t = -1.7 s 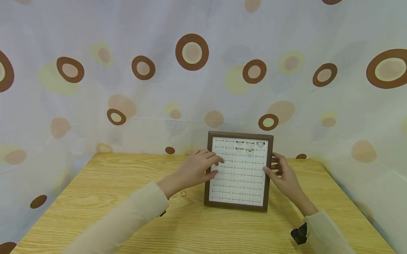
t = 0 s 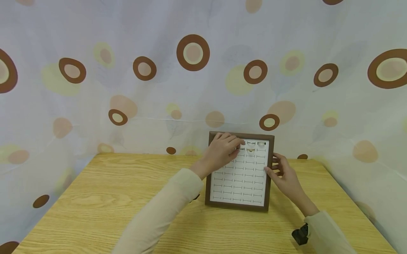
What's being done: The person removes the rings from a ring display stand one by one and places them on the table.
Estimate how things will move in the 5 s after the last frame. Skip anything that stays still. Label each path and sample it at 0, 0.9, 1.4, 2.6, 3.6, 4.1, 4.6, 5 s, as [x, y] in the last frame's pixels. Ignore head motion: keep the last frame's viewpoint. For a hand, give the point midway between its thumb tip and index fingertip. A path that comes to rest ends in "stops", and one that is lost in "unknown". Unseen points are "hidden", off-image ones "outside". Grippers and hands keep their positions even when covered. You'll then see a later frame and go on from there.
thin metal ring: [241, 149] [241, 149] [241, 149] [224, 155] [182, 174] [181, 180] stops
left hand: [245, 146] [245, 147] [245, 147] [230, 151] [191, 169] [189, 175] stops

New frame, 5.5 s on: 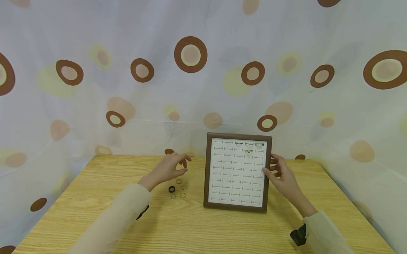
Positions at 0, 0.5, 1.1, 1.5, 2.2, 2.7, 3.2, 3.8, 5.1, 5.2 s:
dark metal ring: [238, 143] [238, 143] [238, 143] [238, 143] [239, 143] [239, 143] [239, 144] [238, 144] [217, 150] [212, 153]
left hand: [194, 164] [210, 155] [232, 150] [238, 145] [244, 141] [245, 140] [245, 140] [245, 141] [222, 148] [217, 150]

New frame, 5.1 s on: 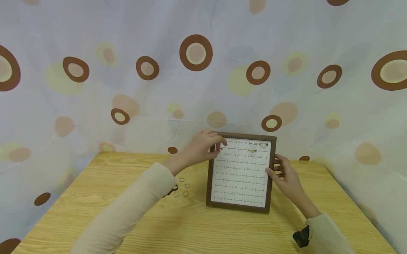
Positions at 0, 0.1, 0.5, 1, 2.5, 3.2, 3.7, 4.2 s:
dark metal ring: [221, 150] [216, 152] [192, 165] [166, 181] hidden hidden hidden hidden
left hand: [226, 147] [221, 150] [199, 163] [176, 176] [181, 178] [208, 169] [226, 165] [240, 158]

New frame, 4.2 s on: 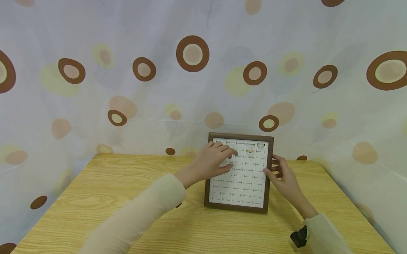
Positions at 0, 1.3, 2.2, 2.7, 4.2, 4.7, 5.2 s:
gold ring: [251, 151] [250, 152] [251, 152] [250, 154] [189, 179] [165, 191] [164, 195]
left hand: [238, 159] [256, 149] [256, 151] [255, 152] [198, 175] [175, 186] [174, 191]

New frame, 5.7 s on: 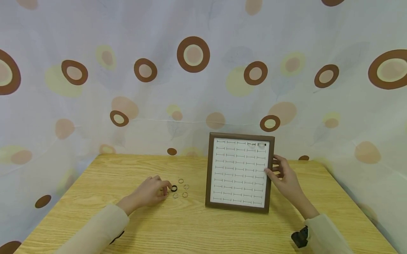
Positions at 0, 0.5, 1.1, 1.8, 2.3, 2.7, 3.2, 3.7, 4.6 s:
left hand: [175, 191] [178, 186] [199, 175] [227, 166] [243, 150] [253, 144] [256, 142] stops

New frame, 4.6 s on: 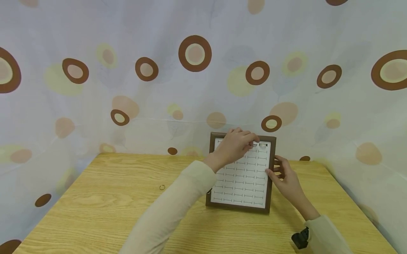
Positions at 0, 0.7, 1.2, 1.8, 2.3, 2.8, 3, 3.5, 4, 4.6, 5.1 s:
silver ring: [251, 145] [244, 149] [212, 150] [179, 167] [169, 179] [170, 181] [169, 181] [170, 181] [170, 181] hidden hidden
left hand: [258, 144] [249, 146] [218, 146] [187, 164] [179, 174] [179, 176] [179, 176] [179, 175] [190, 166] [211, 161] [233, 160]

